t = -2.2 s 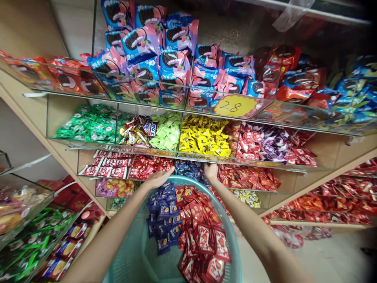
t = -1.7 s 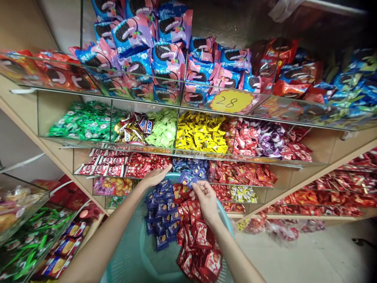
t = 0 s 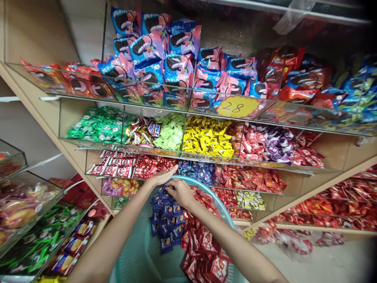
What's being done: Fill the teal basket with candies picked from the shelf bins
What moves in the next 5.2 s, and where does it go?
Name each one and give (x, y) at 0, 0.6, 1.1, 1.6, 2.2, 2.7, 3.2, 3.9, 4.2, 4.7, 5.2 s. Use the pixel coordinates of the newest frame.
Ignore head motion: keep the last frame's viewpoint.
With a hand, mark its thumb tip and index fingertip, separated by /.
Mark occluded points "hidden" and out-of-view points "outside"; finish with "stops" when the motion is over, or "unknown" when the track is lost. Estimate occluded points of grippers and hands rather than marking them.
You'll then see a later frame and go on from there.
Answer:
blue candy packet: hidden hidden hidden hidden hidden (198, 170) (185, 189) (180, 208) (176, 206) (176, 202) (171, 201)
left hand: (177, 167)/(174, 178) (177, 167)/(175, 178) (177, 167)/(175, 174) stops
right hand: (167, 188)/(163, 186) (168, 192)/(166, 184) (198, 168)/(195, 165) (194, 164)/(196, 161) (197, 169)/(193, 165) (202, 170)/(201, 168) (185, 193)/(185, 195) (184, 203)/(186, 203) (183, 205)/(181, 201) (183, 205)/(182, 203) (169, 202)/(176, 203)

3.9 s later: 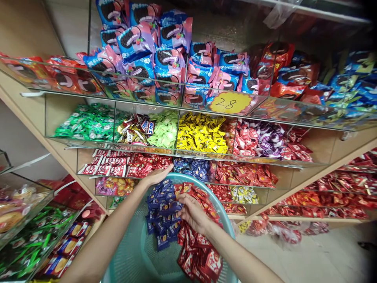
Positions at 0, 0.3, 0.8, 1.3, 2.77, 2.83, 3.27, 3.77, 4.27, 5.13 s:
blue candy packet: (175, 205) (171, 203) (171, 200) (166, 199) hidden hidden hidden hidden hidden hidden
right hand: (179, 200)/(181, 200) (178, 203)/(176, 198) (178, 202)/(177, 200) (164, 200)/(171, 201) (148, 192)/(148, 193) (147, 192)/(147, 192) (153, 192)/(153, 193) (160, 192)/(161, 194) (165, 187)/(166, 189) (196, 165)/(196, 168)

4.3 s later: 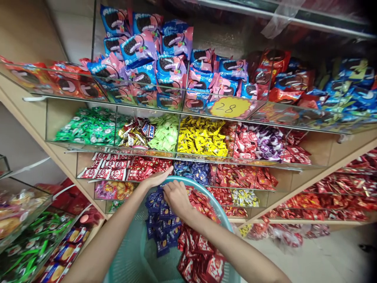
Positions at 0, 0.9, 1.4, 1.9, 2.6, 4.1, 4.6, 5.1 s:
blue candy packet: hidden hidden (189, 180) (180, 192) hidden hidden hidden hidden
right hand: (165, 190)/(167, 193) (196, 167)/(196, 171) (193, 183)/(193, 185) (188, 201)/(183, 196) (168, 188)/(169, 191) (179, 166)/(182, 161) unknown

